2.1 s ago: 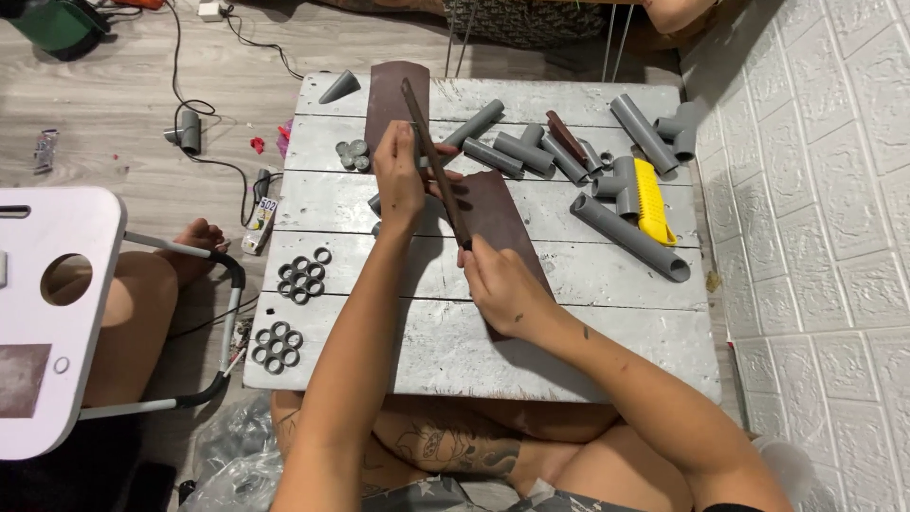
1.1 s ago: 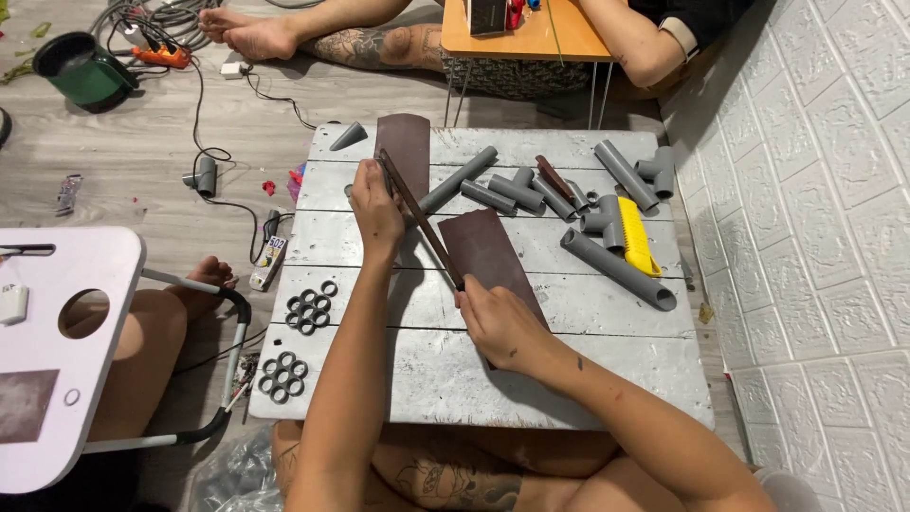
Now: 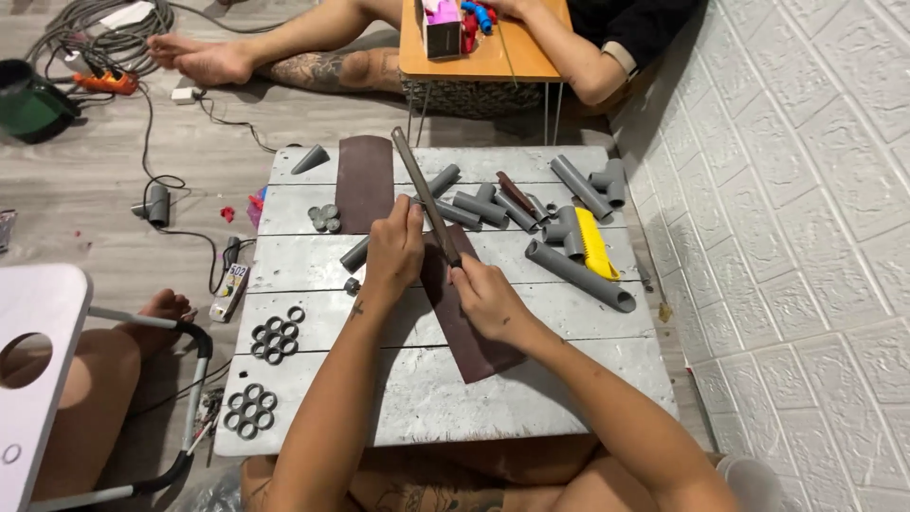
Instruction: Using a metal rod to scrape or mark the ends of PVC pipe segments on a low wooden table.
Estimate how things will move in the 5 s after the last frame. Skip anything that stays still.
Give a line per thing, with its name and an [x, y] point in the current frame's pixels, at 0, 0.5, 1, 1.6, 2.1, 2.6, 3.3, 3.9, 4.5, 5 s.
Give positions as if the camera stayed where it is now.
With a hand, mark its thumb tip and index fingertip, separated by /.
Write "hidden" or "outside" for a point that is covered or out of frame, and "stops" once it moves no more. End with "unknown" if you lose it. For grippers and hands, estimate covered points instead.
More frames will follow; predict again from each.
long flat metal blade with dark handle: [431, 208] [431, 211] [433, 208] [430, 211] [431, 215] [422, 221] [478, 356] [435, 357] [434, 359] [435, 374]
short gray PVC pipe segment: [414, 210] [413, 212] [415, 210] [413, 207] [411, 207] [363, 202] [425, 335] [406, 354] stops
left hand: [418, 208]/[418, 224] [413, 202]/[417, 225] [416, 201]/[421, 226] [410, 197]/[421, 223] [411, 198]/[421, 221] [356, 191]/[376, 213] [434, 341]/[434, 323] [415, 356]/[412, 337] stops
right hand: [460, 266]/[455, 290] [456, 269]/[455, 296] [457, 271]/[456, 293] [457, 273]/[453, 296] [452, 279]/[445, 296] [457, 287]/[453, 302] [478, 415]/[463, 421] [443, 415]/[430, 429] [442, 418]/[427, 431] [446, 426]/[431, 441]

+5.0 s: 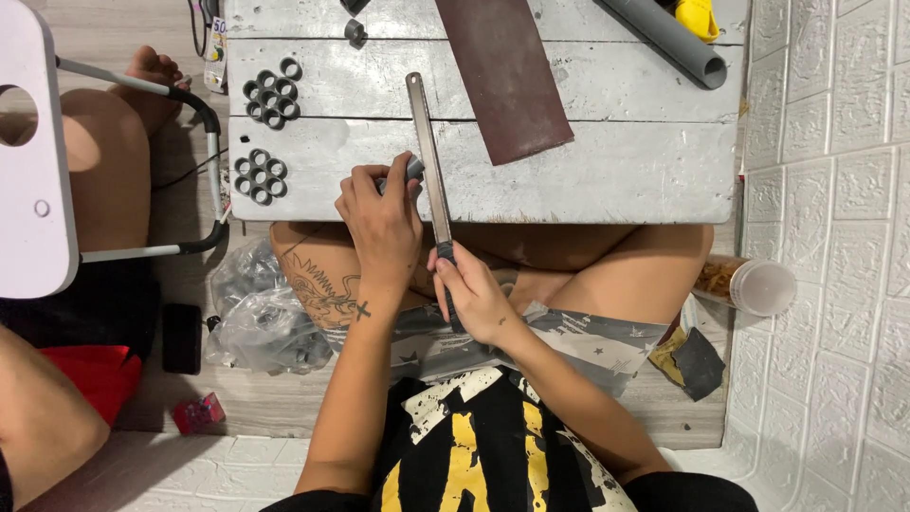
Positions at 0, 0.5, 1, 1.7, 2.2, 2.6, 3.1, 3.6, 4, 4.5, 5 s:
long flat metal blade with dark handle: [437, 199] [446, 218] [443, 205] [445, 216] [450, 226] [451, 228] [448, 230] [443, 227] [435, 189] [437, 203] [439, 208]
short gray PVC pipe segment: [401, 175] [404, 173] [406, 167] [405, 164] [403, 160] [406, 161] [405, 162] stops
left hand: [414, 175]/[409, 154] [415, 174]/[413, 151] [414, 173]/[409, 143] [415, 169]/[408, 141] [414, 168]/[404, 139] [416, 169]/[407, 139] [417, 169]/[407, 139] [417, 167]/[404, 137] [416, 166]/[405, 136] [413, 162]/[398, 132] [405, 176]/[394, 138]
right hand: [447, 257]/[430, 271] [460, 272]/[443, 290] [457, 260]/[441, 282] [461, 274]/[448, 300] [469, 279]/[459, 306] [466, 282]/[458, 311] [462, 284]/[451, 315] [455, 281]/[445, 312] [449, 244]/[435, 273] [449, 260]/[440, 285] [454, 258]/[444, 288]

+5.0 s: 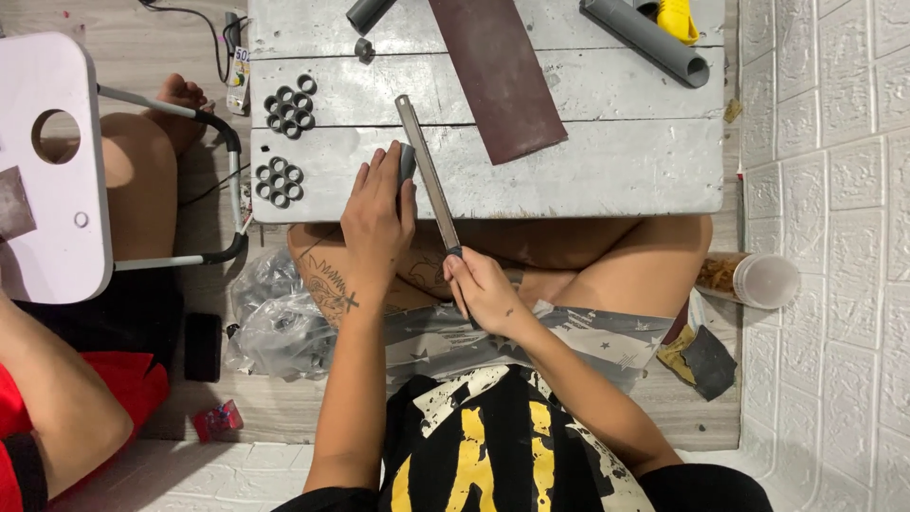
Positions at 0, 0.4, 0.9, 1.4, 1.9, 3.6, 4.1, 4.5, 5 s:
long flat metal blade with dark handle: [441, 208] [445, 220] [441, 219] [441, 214] [439, 206] [487, 30] [472, 33] [469, 47] [470, 48]
short gray PVC pipe segment: [402, 165] [405, 159] [403, 158] [405, 156] [408, 158] outside outside outside outside
left hand: [409, 178]/[398, 143] [409, 170]/[400, 136] [410, 167]/[401, 135] [410, 166]/[402, 134] [413, 165]/[404, 134] outside outside outside outside

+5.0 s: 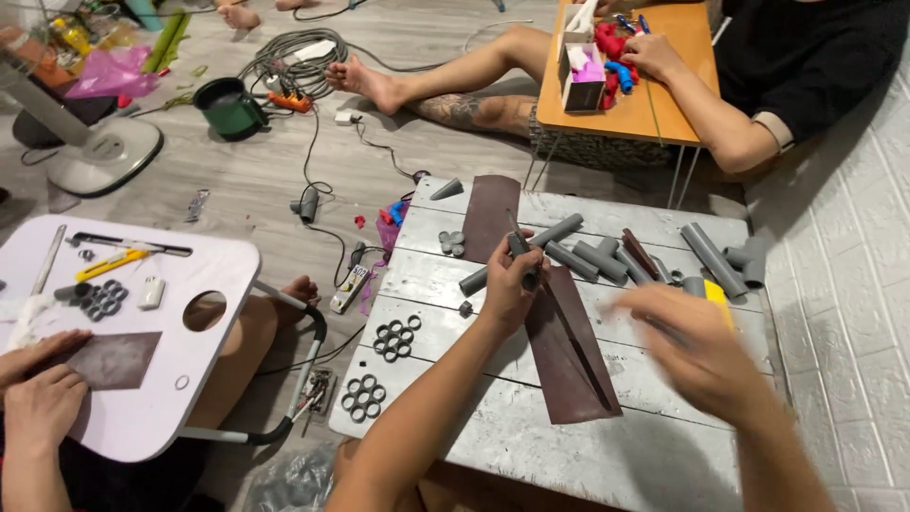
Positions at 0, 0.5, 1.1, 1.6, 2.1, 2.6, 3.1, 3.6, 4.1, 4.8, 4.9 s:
long flat metal blade with dark handle: [559, 313] [544, 282] [582, 256] [569, 260] [570, 259] [566, 258] [563, 266] [570, 256] [564, 257] [563, 247] [560, 249]
short gray PVC pipe segment: [522, 260] [514, 251] [536, 255] [541, 258] [543, 257] [542, 250] [535, 245] [547, 254] stops
left hand: [539, 253]/[532, 236] [518, 240]/[521, 229] [535, 246]/[550, 234] [546, 251]/[558, 239] [548, 250]/[558, 239] [550, 242]/[562, 234] [538, 238]/[537, 268] [551, 246]/[549, 278] [545, 244]/[546, 275] stops
right hand: [653, 349]/[632, 328] [574, 330]/[582, 321] [594, 313]/[582, 326] [583, 314]/[575, 331] [586, 314]/[574, 325] [581, 318]/[565, 329] [578, 318]/[562, 342] [584, 305]/[570, 330] [579, 306]/[567, 331] stops

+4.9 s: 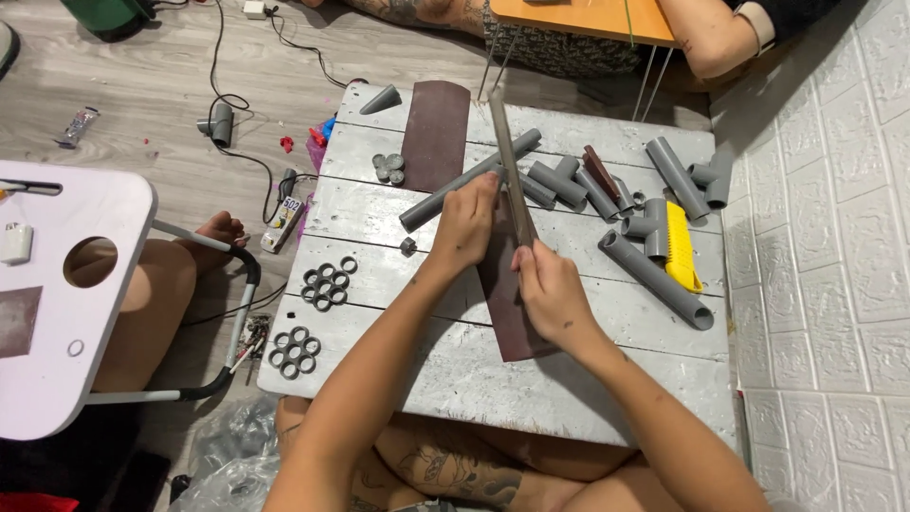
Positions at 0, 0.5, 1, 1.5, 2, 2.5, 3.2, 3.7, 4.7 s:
long flat metal blade with dark handle: [513, 185] [514, 182] [505, 187] [500, 196] [514, 180] [514, 187] [503, 189] [488, 199] [463, 223]
short gray PVC pipe segment: [495, 185] [493, 185] [482, 184] [477, 177] [496, 183] [496, 208] [493, 208] [476, 193] [436, 167]
left hand: [491, 173]/[496, 211] [485, 171]/[493, 210] [479, 173]/[491, 216] [473, 164]/[489, 207] [496, 178]/[503, 212] [493, 191]/[501, 229] [480, 198]/[504, 232] [456, 179]/[485, 214] [404, 147]/[455, 163]
right hand: [528, 248]/[516, 275] [523, 252]/[512, 277] [519, 254]/[509, 278] [514, 258]/[505, 281] [522, 247]/[511, 272] [521, 248]/[512, 272] [507, 272]/[504, 283] [497, 277]/[499, 288] [489, 299]/[499, 283]

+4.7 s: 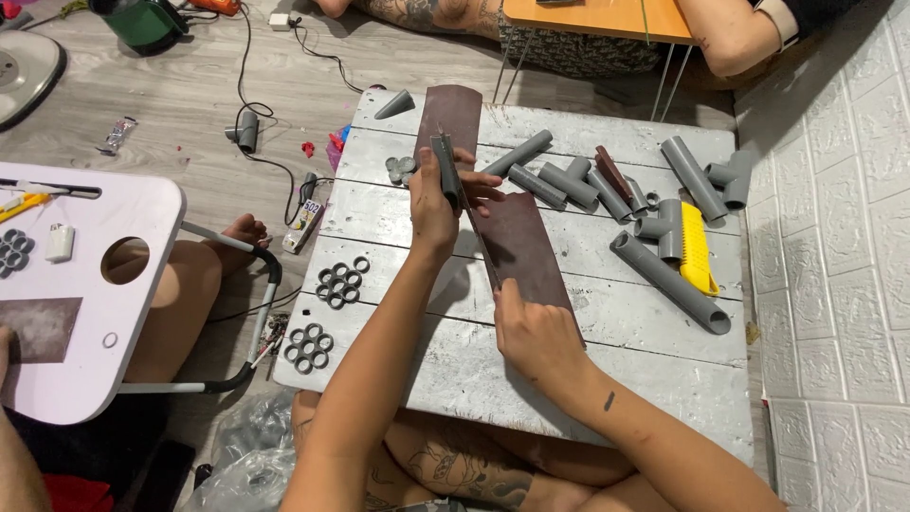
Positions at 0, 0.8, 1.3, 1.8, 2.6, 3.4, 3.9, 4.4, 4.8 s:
long flat metal blade with dark handle: [473, 225] [501, 207] [513, 196] [509, 199] [604, 140] [596, 133] [574, 142] [562, 159] [615, 160]
short gray PVC pipe segment: [446, 169] [442, 164] [445, 154] [439, 148] [488, 199] [525, 236] [523, 204] [536, 230] [541, 235]
left hand: [415, 150]/[465, 164] [416, 141]/[480, 150] [435, 140]/[467, 156] [457, 143]/[438, 138] [487, 169]/[504, 214] [535, 252]/[537, 219] [526, 217]/[525, 193] [539, 238]/[536, 221] [545, 248]/[546, 227]
right hand: [500, 301]/[510, 284] [542, 273]/[540, 297] [551, 248]/[563, 283] [549, 253]/[544, 286] [591, 219]/[575, 242] [593, 218]/[572, 218] [575, 226]/[577, 245] [576, 235]/[586, 251] [610, 212]/[610, 224]

